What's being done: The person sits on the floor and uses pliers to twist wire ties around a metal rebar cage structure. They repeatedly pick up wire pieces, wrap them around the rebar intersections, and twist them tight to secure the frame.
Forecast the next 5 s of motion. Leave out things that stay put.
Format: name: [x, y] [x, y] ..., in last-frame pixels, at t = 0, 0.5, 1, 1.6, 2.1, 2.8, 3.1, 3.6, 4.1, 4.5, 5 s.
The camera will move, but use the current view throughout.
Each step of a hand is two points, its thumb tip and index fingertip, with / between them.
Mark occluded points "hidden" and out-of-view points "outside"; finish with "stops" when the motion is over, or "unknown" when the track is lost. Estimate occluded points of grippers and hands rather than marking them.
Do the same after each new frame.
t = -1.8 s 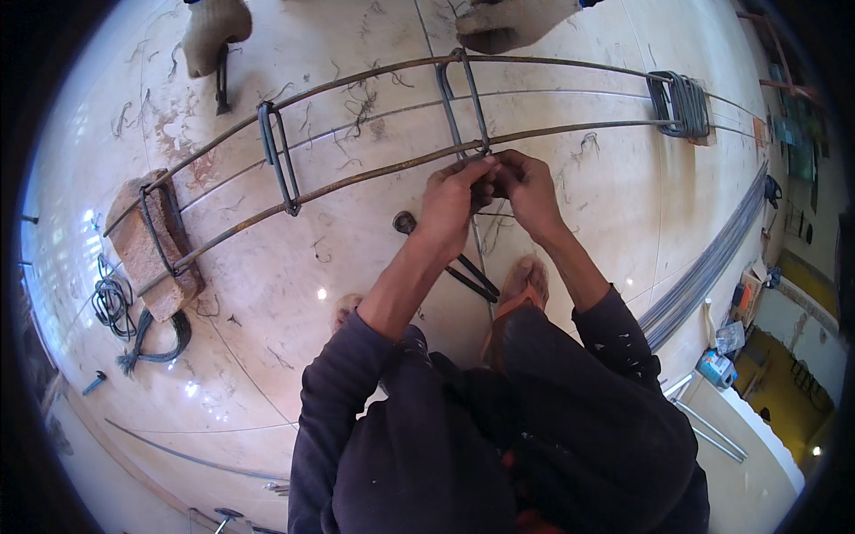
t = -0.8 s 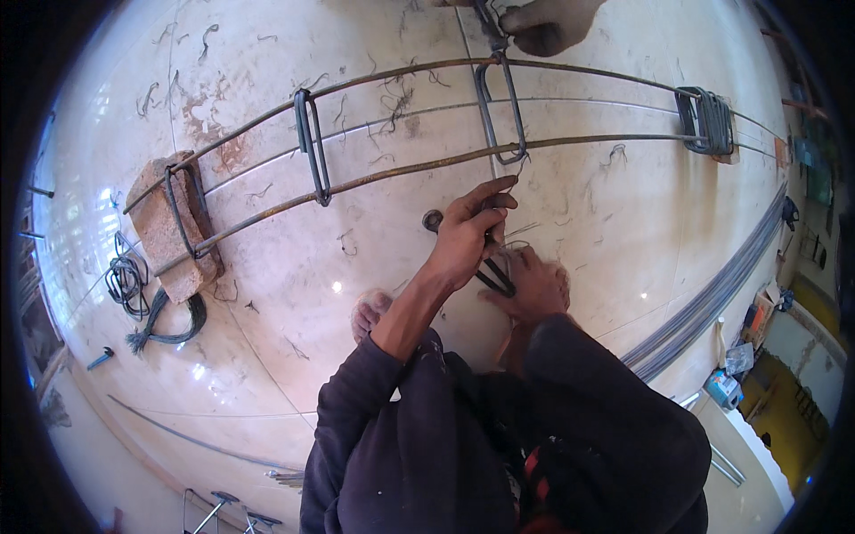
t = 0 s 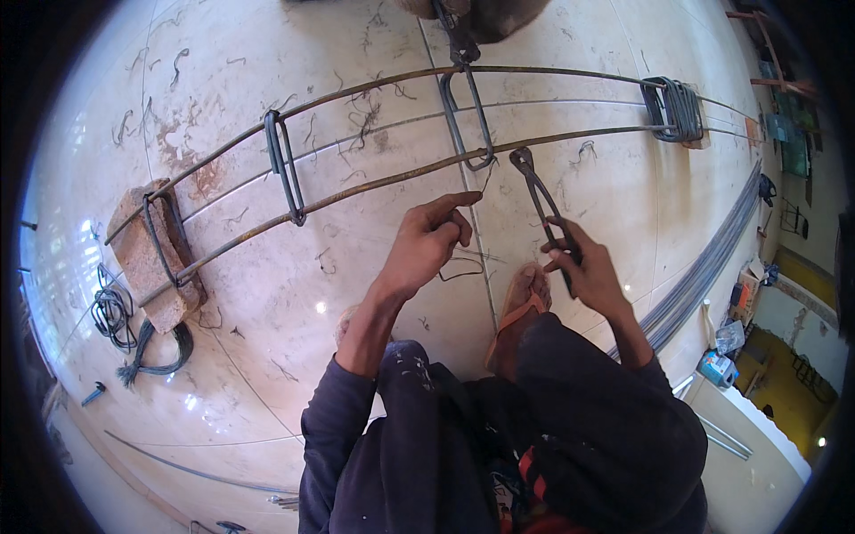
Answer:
black long-handled pincers: [546, 214] [548, 208] [535, 201] [545, 201] [515, 216] [520, 232] [519, 234] [539, 233] [548, 220] [536, 232] [549, 222]
thin piece of tie wire: [468, 230] [480, 236] [500, 227] [476, 211] [426, 235] [558, 199] [561, 197] [573, 204] [597, 177] [573, 212] [575, 235]
left hand: [452, 233]/[477, 202] [466, 234]/[485, 199] [490, 248]/[495, 201] [469, 159]/[488, 169] [468, 168]/[480, 168] [469, 162]/[520, 172] [515, 166]/[532, 172] [532, 154]/[518, 186] [549, 153]/[540, 167] [546, 155]/[543, 171] [558, 156]/[551, 165]
right hand: [555, 253]/[552, 221] [585, 246]/[577, 211] [592, 242]/[573, 193] [590, 245]/[574, 204] [528, 268]/[529, 228] [511, 269]/[501, 266] [514, 273]/[501, 279] [542, 270]/[547, 271] [580, 259]/[586, 254] [592, 243]/[567, 283] [586, 271]/[601, 257]

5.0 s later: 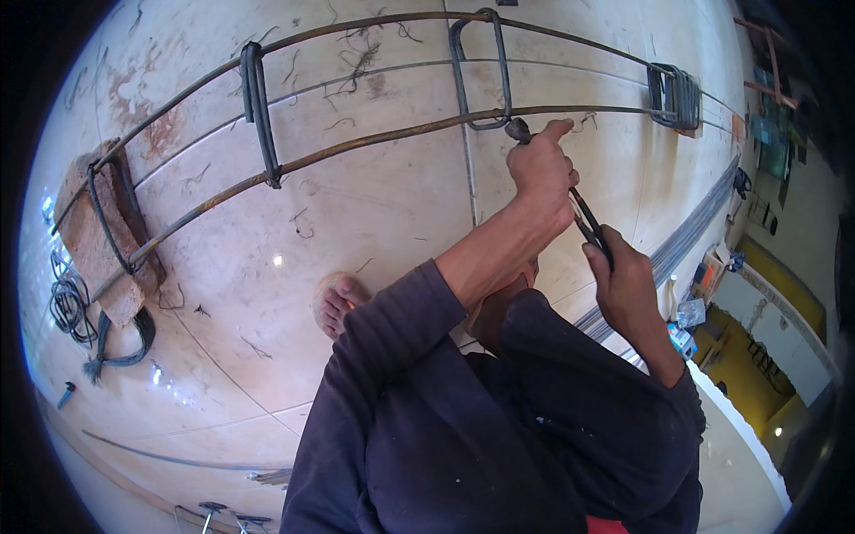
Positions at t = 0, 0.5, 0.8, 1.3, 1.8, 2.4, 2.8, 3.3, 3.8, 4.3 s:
black long-handled pincers: [574, 200] [575, 207] [582, 201] [555, 214] [557, 192] [555, 201] [557, 202] [547, 211] [535, 209] [538, 198]
thin piece of tie wire: [580, 209] [579, 232] [562, 254] [601, 169] [601, 179] [600, 191] [599, 189] [556, 217] [547, 213] hidden
left hand: [569, 125]/[560, 132] [564, 118]/[548, 141] [563, 117]/[554, 134] [557, 129]/[548, 147] [560, 133]/[552, 153] [557, 135]/[549, 153] [544, 114]/[543, 153] [559, 136]/[556, 159] [552, 134]/[539, 161] [568, 155]/[520, 147]
right hand: [587, 247]/[600, 233] [605, 219]/[585, 254] [594, 257]/[612, 217] [585, 243]/[564, 262] [588, 226]/[576, 254] [575, 236]/[565, 263] [577, 256]/[572, 239] [572, 248]/[545, 259] [555, 244]/[542, 269] [561, 250]/[546, 247]

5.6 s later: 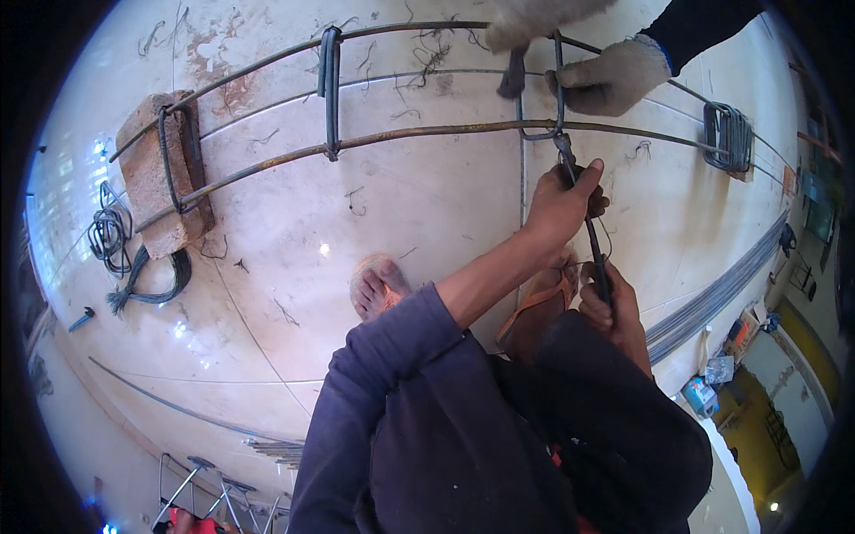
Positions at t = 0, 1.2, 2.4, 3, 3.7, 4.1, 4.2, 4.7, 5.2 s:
black long-handled pincers: [586, 218] [558, 245] [526, 294] [523, 283] [546, 179] [574, 187] [567, 194] [578, 202] [546, 213]
thin piece of tie wire: [604, 232] [528, 268] [492, 247] [397, 154] [400, 143] [394, 153] [399, 153] [402, 154] [407, 147]
left hand: [603, 162]/[593, 187] [546, 224]/[539, 214] [512, 215]/[526, 218] [358, 154]/[362, 139] [459, 134]/[442, 120] stops
right hand: [605, 258]/[580, 273] [556, 311]/[569, 294] [564, 344]/[554, 321] [540, 317]/[536, 306] [526, 225]/[532, 222] [544, 227]/[543, 227] [545, 229]/[544, 230] [556, 238]/[553, 237] [534, 251]/[538, 245]

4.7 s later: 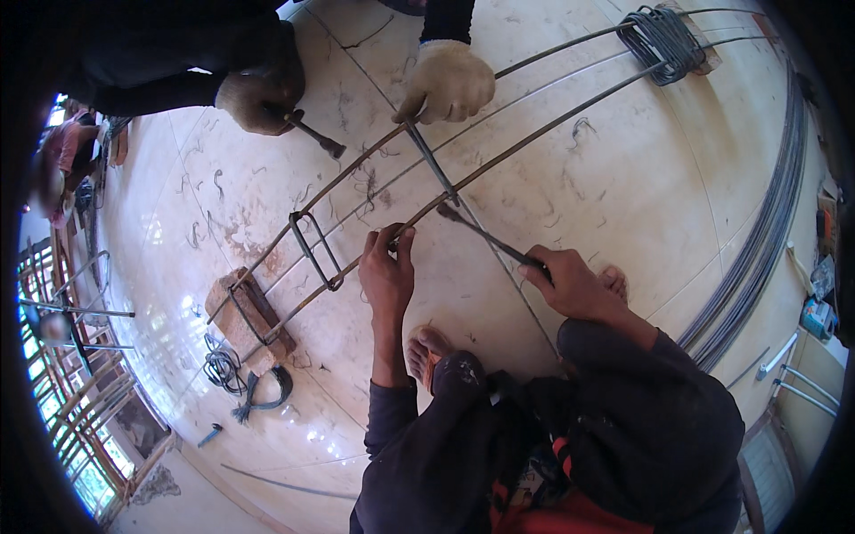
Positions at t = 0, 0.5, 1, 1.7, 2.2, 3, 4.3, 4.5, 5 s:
black long-handled pincers: [494, 242] [497, 255] [503, 272] [508, 274] [510, 275] [550, 233] [660, 216] stops
thin piece of tie wire: [381, 264] [383, 258] [391, 261] [396, 267] [398, 266] [402, 265] [501, 279] [519, 282] [542, 209]
left hand: [409, 230]/[400, 228] [408, 231]/[401, 228] [407, 239]/[392, 225] [411, 247]/[389, 226] [415, 246]/[390, 225] [411, 248]/[386, 224] [442, 288]/[439, 270] [501, 276]/[495, 259] [526, 196]/[525, 189]
right hand: [524, 268]/[530, 266] [527, 283]/[536, 274] [531, 303]/[530, 286] [536, 298]/[527, 279] [539, 297]/[530, 278] [568, 261]/[569, 229] [613, 189]/[631, 157] [553, 261]/[544, 212] [572, 258]/[561, 242]

